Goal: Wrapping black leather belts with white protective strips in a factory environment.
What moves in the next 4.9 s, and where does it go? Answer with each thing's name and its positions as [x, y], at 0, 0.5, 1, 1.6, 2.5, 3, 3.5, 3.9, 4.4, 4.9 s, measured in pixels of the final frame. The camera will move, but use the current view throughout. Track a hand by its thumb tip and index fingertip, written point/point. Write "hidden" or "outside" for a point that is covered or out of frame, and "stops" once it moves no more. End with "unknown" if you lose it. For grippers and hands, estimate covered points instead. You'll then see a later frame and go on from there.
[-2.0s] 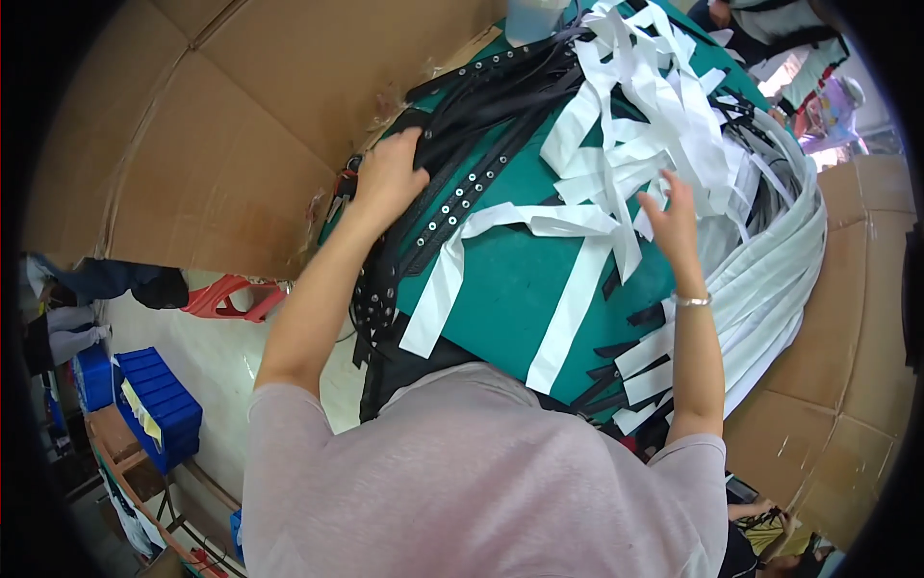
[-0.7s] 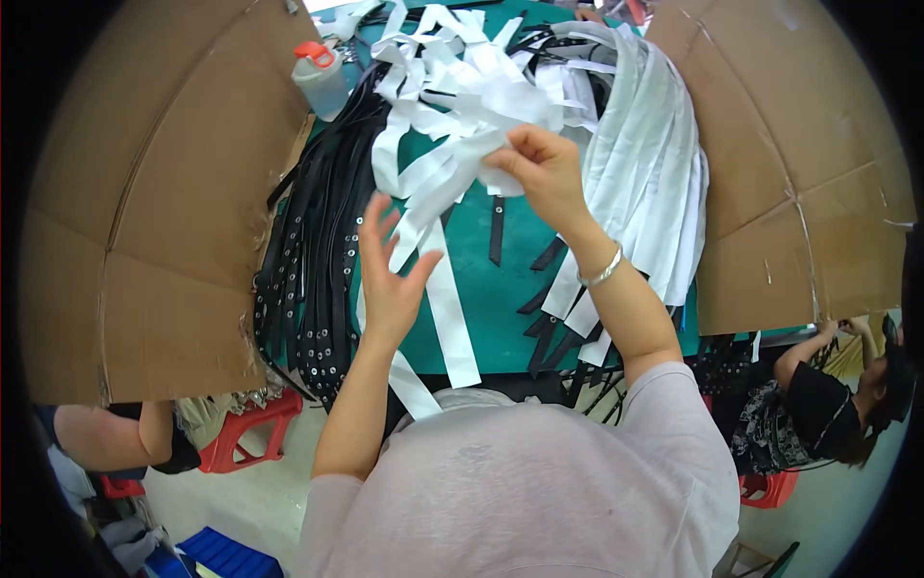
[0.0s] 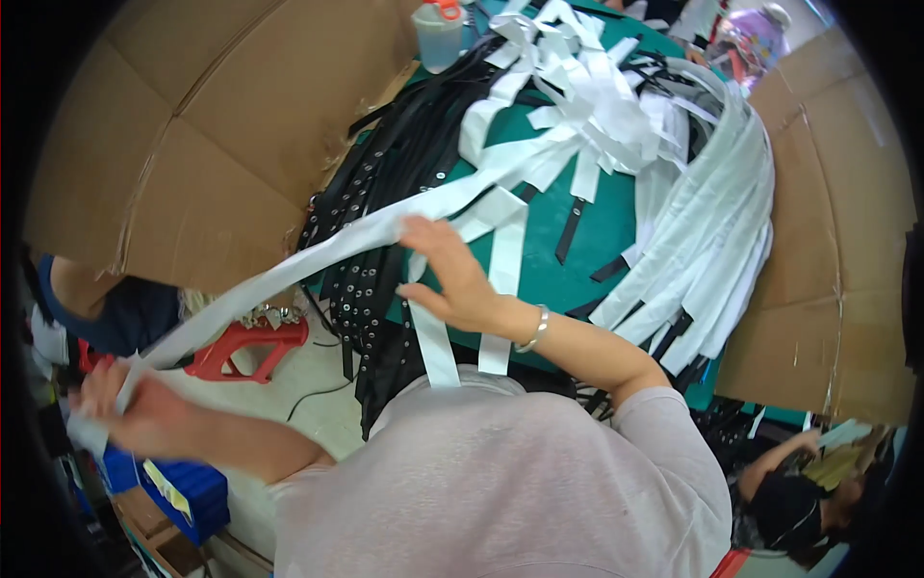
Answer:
white protective sleeve: [339, 246] [256, 485] [348, 306] [432, 313] [434, 317] [427, 305] [433, 300] [431, 303] [442, 312] [410, 324]
black leather belt with eyelets: [434, 174] [434, 174] [428, 174] [482, 139] [563, 143] [555, 141] [545, 137] [538, 135] [535, 135] [521, 141]
left hand: [92, 413]/[96, 412] [133, 447]/[129, 438] [357, 243]/[356, 245] [456, 265]/[455, 258] [438, 271]/[446, 271] [448, 279]/[429, 270] [456, 285]/[424, 277] [452, 283]/[421, 278] [450, 282]/[430, 280] [443, 292]/[449, 300]
right hand: [408, 287]/[407, 232] [442, 145]/[454, 152] [412, 142]/[416, 162] [484, 240]/[468, 256] [535, 219]/[512, 222] [511, 226]/[493, 227] unknown

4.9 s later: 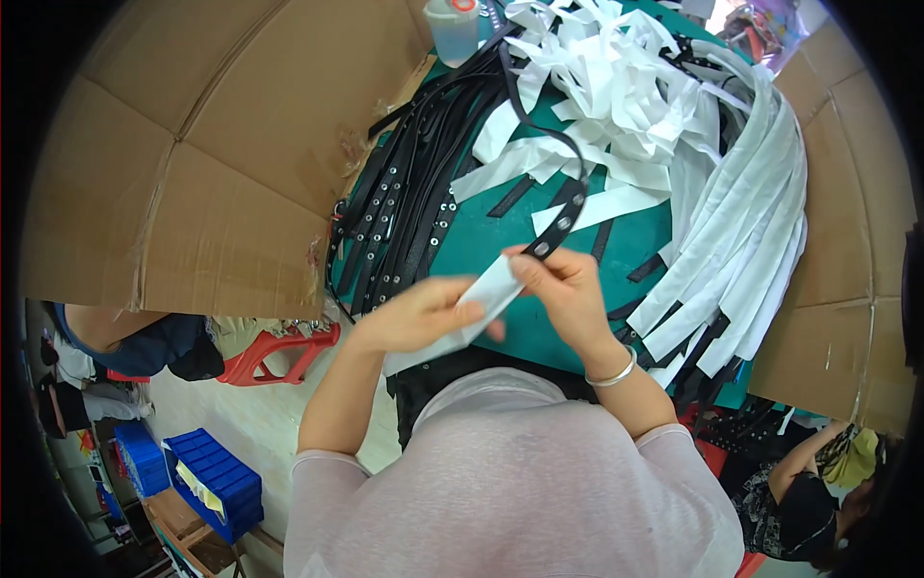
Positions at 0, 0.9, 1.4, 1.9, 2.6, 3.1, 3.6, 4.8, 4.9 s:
white protective sleeve: [448, 335] [416, 378] [400, 392] [414, 362] [380, 380] [383, 361] [347, 296] [370, 355] [372, 346]
black leather belt with eyelets: [556, 137] [516, 167] [483, 196] [504, 174] [431, 187] [457, 199] [381, 147] [405, 232] [399, 243]
left hand: [482, 305]/[488, 311] [456, 357]/[476, 358] [453, 289]/[509, 262] [468, 306]/[479, 327] [420, 306]/[433, 329] [434, 313]/[439, 327] [467, 195]/[467, 218] [401, 292]/[409, 320] [402, 293]/[408, 321]
right hand: [513, 264]/[499, 257] [482, 276]/[459, 271] [521, 233]/[485, 229] [497, 232]/[482, 231] [439, 231]/[434, 234] [450, 228]/[447, 227] [502, 49]/[478, 73] [419, 231]/[417, 239] [425, 223]/[418, 230]

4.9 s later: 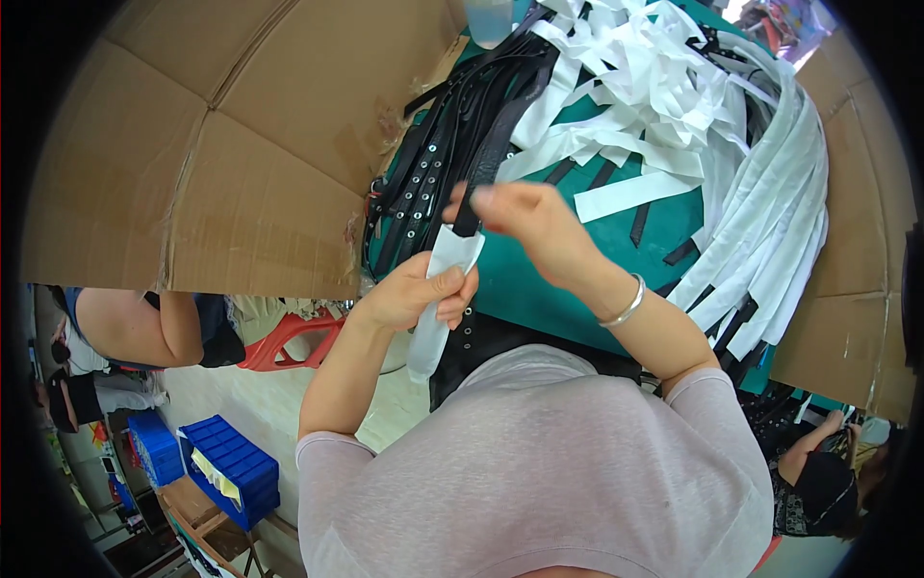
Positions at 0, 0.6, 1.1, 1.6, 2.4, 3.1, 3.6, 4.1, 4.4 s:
white protective sleeve: [432, 325] [448, 335] [469, 323] [572, 302] [776, 188] [751, 227] hidden hidden hidden
black leather belt with eyelets: [468, 217] [491, 235] [560, 195] [667, 204] [776, 188] [751, 227] hidden hidden hidden
white protective sleeve: hidden hidden hidden hidden [568, 94] [452, 290] [370, 400] [348, 439] [289, 519]
black leather belt with eyelets: hidden hidden hidden hidden hidden hidden [473, 284] [472, 235] [501, 211]
left hand: [456, 271]/[458, 300] [472, 294]/[469, 315] [486, 248]/[517, 293] [579, 143]/[590, 208] [699, 299]/[705, 252] [389, 42]/[420, 40] [304, 366]/[287, 272] [154, 525]/[146, 506] [215, 450]/[218, 448]
right hand: [480, 200]/[470, 207] [517, 169]/[498, 167] [593, 89]/[578, 77] [635, 92]/[596, 95] [762, 75]/[766, 62] [499, 362]/[474, 346] [354, 403]/[346, 383] [424, 274]/[465, 267] [488, 237]/[504, 250]

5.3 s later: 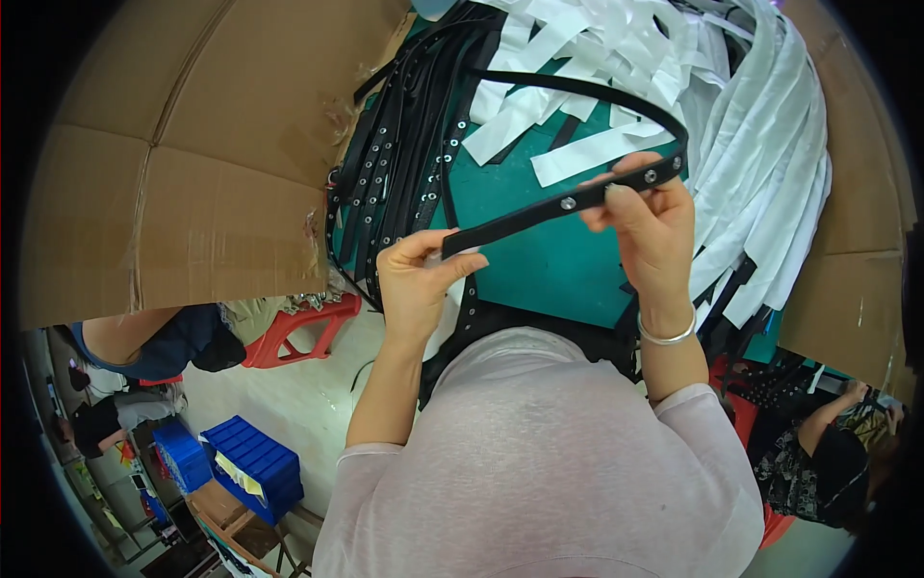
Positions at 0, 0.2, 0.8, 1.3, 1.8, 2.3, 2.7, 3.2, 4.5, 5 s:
white protective sleeve: [445, 318] [445, 306] [447, 287] [453, 288] [463, 304] [432, 326] [421, 344] [415, 354] [385, 350] [379, 325]
black leather belt with eyelets: [577, 87] [558, 96] [543, 109] [535, 95] [516, 118] [460, 192] [461, 184] [483, 164] [388, 237] [398, 196]
left hand: [478, 261]/[464, 240] [451, 249]/[455, 237] [474, 270]/[459, 258] [475, 269]/[468, 252] [477, 250]/[492, 265] [438, 273]/[454, 289] [416, 300]/[433, 312] [424, 317]/[427, 304] [393, 329]/[405, 340] [403, 293]/[416, 293]
right hand: [621, 179]/[613, 164] [594, 172]/[584, 156] [534, 202]/[531, 181] [506, 232]/[506, 215] [518, 193]/[496, 206] [455, 242]/[441, 251] [455, 239]/[456, 238] [460, 209]/[469, 211] [387, 205]/[382, 209] [370, 200]/[369, 185]

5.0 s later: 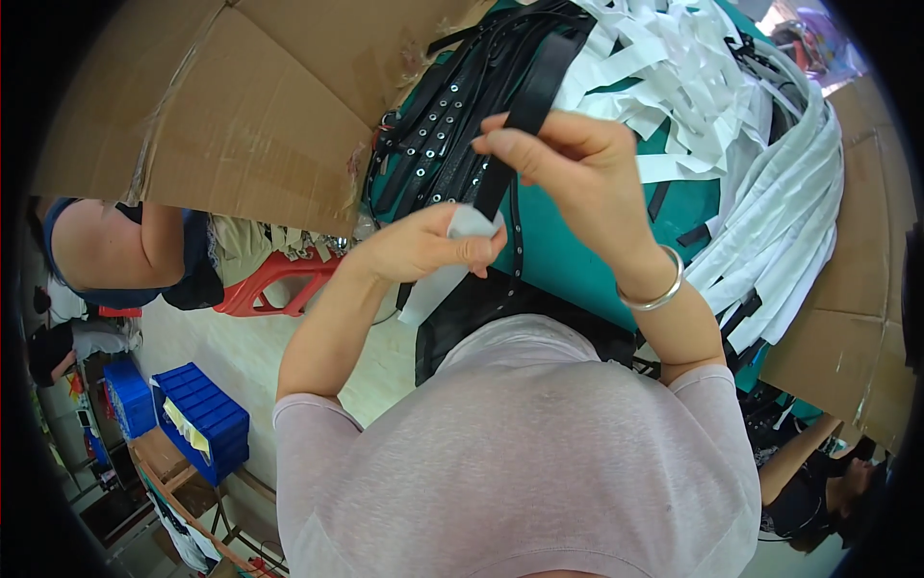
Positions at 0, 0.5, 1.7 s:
white protective sleeve: [437, 283] [414, 291] [442, 265]
black leather belt with eyelets: [508, 152] [470, 171] [528, 121]
left hand: [490, 253]/[491, 257] [459, 267]/[455, 274] [500, 219]/[487, 235]
right hand: [505, 143]/[496, 129] [497, 108]/[458, 116] outside

